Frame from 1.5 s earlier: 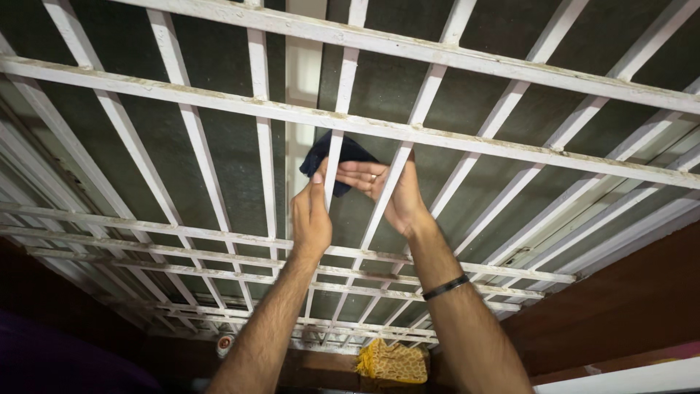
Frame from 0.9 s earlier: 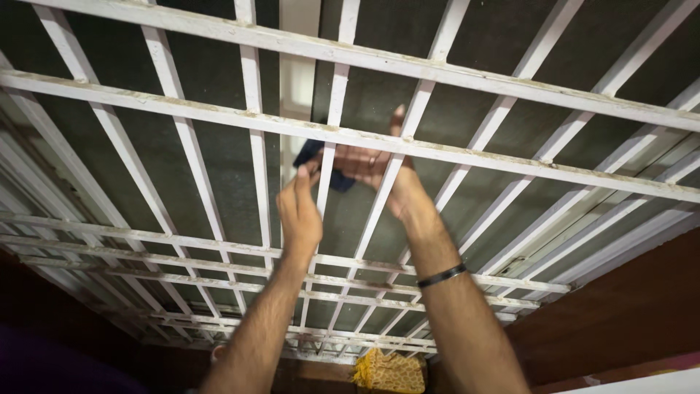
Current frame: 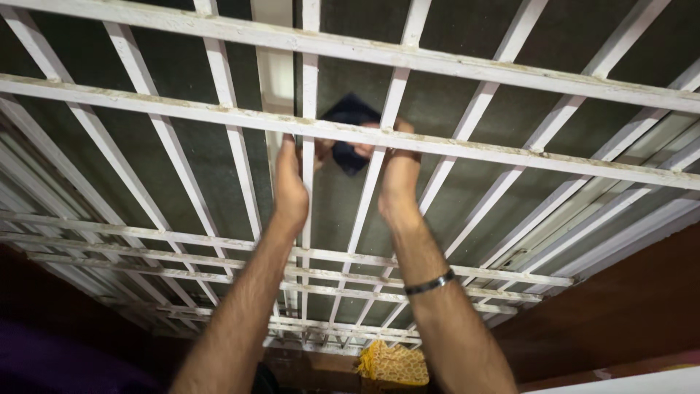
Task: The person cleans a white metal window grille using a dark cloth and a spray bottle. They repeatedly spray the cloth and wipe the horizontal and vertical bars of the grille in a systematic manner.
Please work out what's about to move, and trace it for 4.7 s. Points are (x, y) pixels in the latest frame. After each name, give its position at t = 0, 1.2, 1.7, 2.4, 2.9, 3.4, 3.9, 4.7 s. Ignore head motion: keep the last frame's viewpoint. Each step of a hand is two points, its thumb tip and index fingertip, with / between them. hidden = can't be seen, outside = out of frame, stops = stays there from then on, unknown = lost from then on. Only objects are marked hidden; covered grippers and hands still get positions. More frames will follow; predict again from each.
dark navy cloth: (352, 131) (318, 160) (304, 125) (351, 173) (353, 155) (374, 153) (351, 145) (386, 144)
left hand: (285, 145)/(320, 135) (259, 170)/(299, 166) (264, 160)/(288, 151) (338, 239)/(330, 206) (341, 174)/(355, 176) (337, 160)/(358, 160) (328, 164)/(351, 155) (351, 161)/(357, 154)
right hand: (400, 130)/(371, 131) (356, 130)/(329, 137) (363, 93)/(317, 112) (389, 168)/(364, 164) (382, 167)/(365, 164) (381, 154)/(373, 148) (407, 161)/(374, 150) (395, 164)/(386, 143)

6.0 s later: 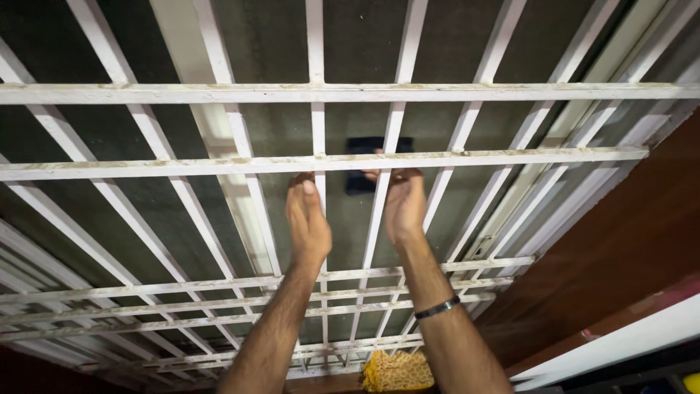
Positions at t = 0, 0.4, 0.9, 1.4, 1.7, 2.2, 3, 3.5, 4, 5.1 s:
dark navy cloth: (376, 163) (395, 157) (348, 178) (391, 188) (410, 190) (389, 163) (380, 199) (390, 160) (423, 159) (413, 174)
left hand: (307, 182)/(315, 173) (310, 192)/(310, 174) (313, 193)/(310, 175) (313, 193)/(312, 178) (316, 194)/(315, 180) (315, 198)/(316, 188) (312, 196)/(312, 184) (312, 194)/(312, 197) (334, 221)/(313, 197) (402, 164)/(396, 155)
right hand: (407, 161)/(376, 157) (405, 172)/(380, 158) (410, 179)/(358, 172) (412, 213)/(378, 182) (397, 226)/(388, 185) (399, 216)/(379, 164) (389, 240)/(372, 197) (388, 222)/(376, 174) (397, 203)/(392, 166) (445, 215)/(430, 192)

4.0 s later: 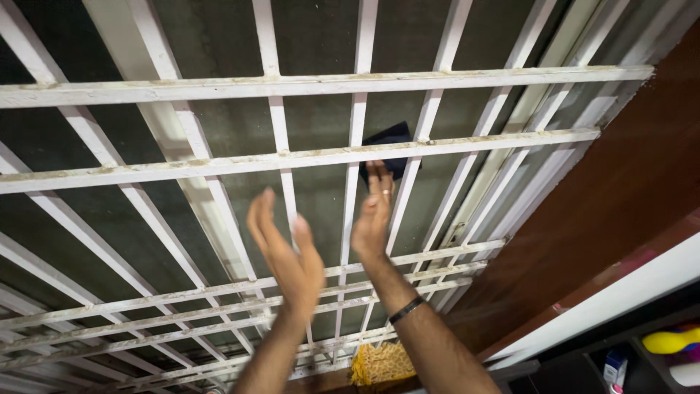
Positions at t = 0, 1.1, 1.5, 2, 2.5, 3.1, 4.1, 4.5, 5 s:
dark navy cloth: (389, 153) (382, 169) (382, 174) (404, 174) (432, 157) (419, 149) (451, 148) (432, 146) (442, 141)
left hand: (304, 221)/(281, 198) (370, 160)/(364, 151) (385, 237)/(370, 204) (356, 203)/(336, 163) (357, 206)/(342, 160) (358, 204)/(342, 161) (360, 201)/(334, 158) (361, 200)/(327, 160) (354, 205)/(327, 159)
right hand: (367, 198)/(361, 162) (415, 206)/(399, 186) (410, 160)/(389, 159) (416, 181)/(395, 161) (403, 187)/(418, 168) (367, 190)/(388, 161) (406, 161)/(437, 143) (399, 163)/(426, 139) (401, 160)/(437, 138)

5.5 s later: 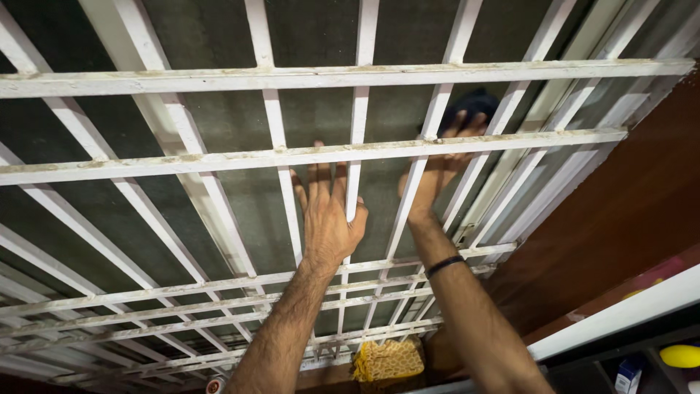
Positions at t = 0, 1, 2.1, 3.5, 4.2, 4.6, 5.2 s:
dark navy cloth: (466, 118) (453, 134) (458, 132) (430, 143) (437, 156) (422, 189) (445, 344)
left hand: (359, 202)/(341, 151) (263, 200)/(207, 181) (254, 189)/(188, 165) (367, 192)/(332, 147) (358, 193)/(341, 151) (359, 190)/(337, 151) (418, 325)/(435, 328)
right hand: (419, 143)/(466, 126) (413, 156)/(436, 135) (418, 151)/(449, 127) (397, 161)/(435, 139) (417, 180)/(437, 151) (415, 201)/(422, 182) (472, 336)/(450, 327)

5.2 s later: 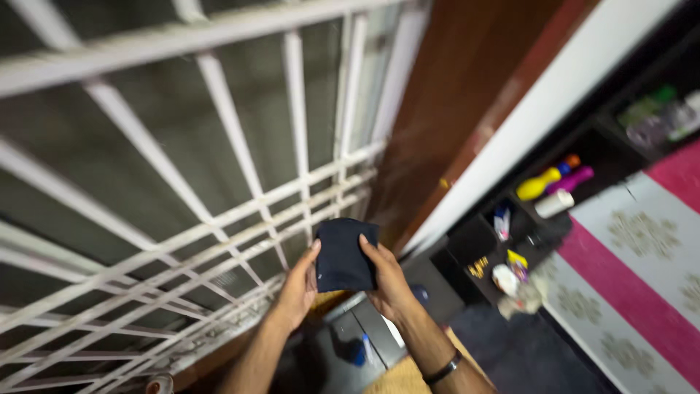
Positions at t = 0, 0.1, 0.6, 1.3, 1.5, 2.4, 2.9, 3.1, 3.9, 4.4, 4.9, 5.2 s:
dark navy cloth: (346, 254) (352, 271) (344, 291) (338, 308) (336, 302) (342, 264) (347, 262) (345, 262) (341, 259) (349, 255) (340, 254) (351, 257)
blue spray bottle: (362, 350) (362, 350) (362, 350) (369, 333) (377, 331) (414, 336) (418, 339) (417, 340) (428, 351) (424, 353) (437, 353) (430, 348)
left hand: (316, 247)/(336, 245) (336, 259)/(352, 258) (336, 278)/(349, 280) (323, 294)/(338, 294) (318, 288)/(335, 290) (315, 248)/(343, 241) (313, 241)/(342, 235) (311, 241)/(342, 235) (302, 239)/(338, 233) (309, 236)/(346, 230) (300, 233)/(335, 226) (314, 234)/(351, 231)
right hand: (364, 237)/(347, 237) (376, 250)/(356, 254) (382, 338)/(386, 328) (369, 346)/(373, 339) (380, 346)/(382, 336) (405, 303)/(402, 304) (398, 313)/(406, 318) (398, 312)/(408, 320) (406, 328)/(413, 328) (398, 335)/(407, 333) (416, 322)/(422, 330) (405, 329)/(411, 324)

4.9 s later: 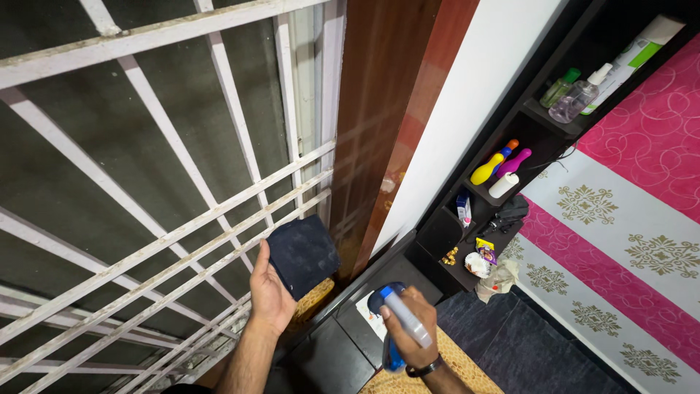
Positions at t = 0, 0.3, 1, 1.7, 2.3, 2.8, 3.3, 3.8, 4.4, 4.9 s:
dark navy cloth: (303, 255) (314, 257) (312, 255) (313, 257) (307, 259) (302, 259) (298, 290) (292, 297) stops
blue spray bottle: (398, 329) (390, 324) (402, 330) (402, 329) (390, 327) (391, 307) (375, 320) (364, 330) (351, 322) (354, 332)
left hand: (260, 240)/(295, 229) (275, 239)/(312, 232) (272, 238)/(308, 228) (273, 241)/(309, 231) (268, 243)/(303, 234) (263, 245)/(295, 233) (263, 276)/(292, 267) (269, 283)/(286, 281) (268, 274)/(283, 274) (265, 281)/(282, 279)
right hand: (382, 308)/(390, 316) (371, 316)/(378, 312) (385, 314)/(393, 316) (386, 314)/(394, 319) (371, 308)/(384, 312) (371, 300)/(373, 290) (363, 322)/(367, 300) (358, 332)/(359, 319) (349, 331)/(352, 320) (348, 333)/(352, 324)

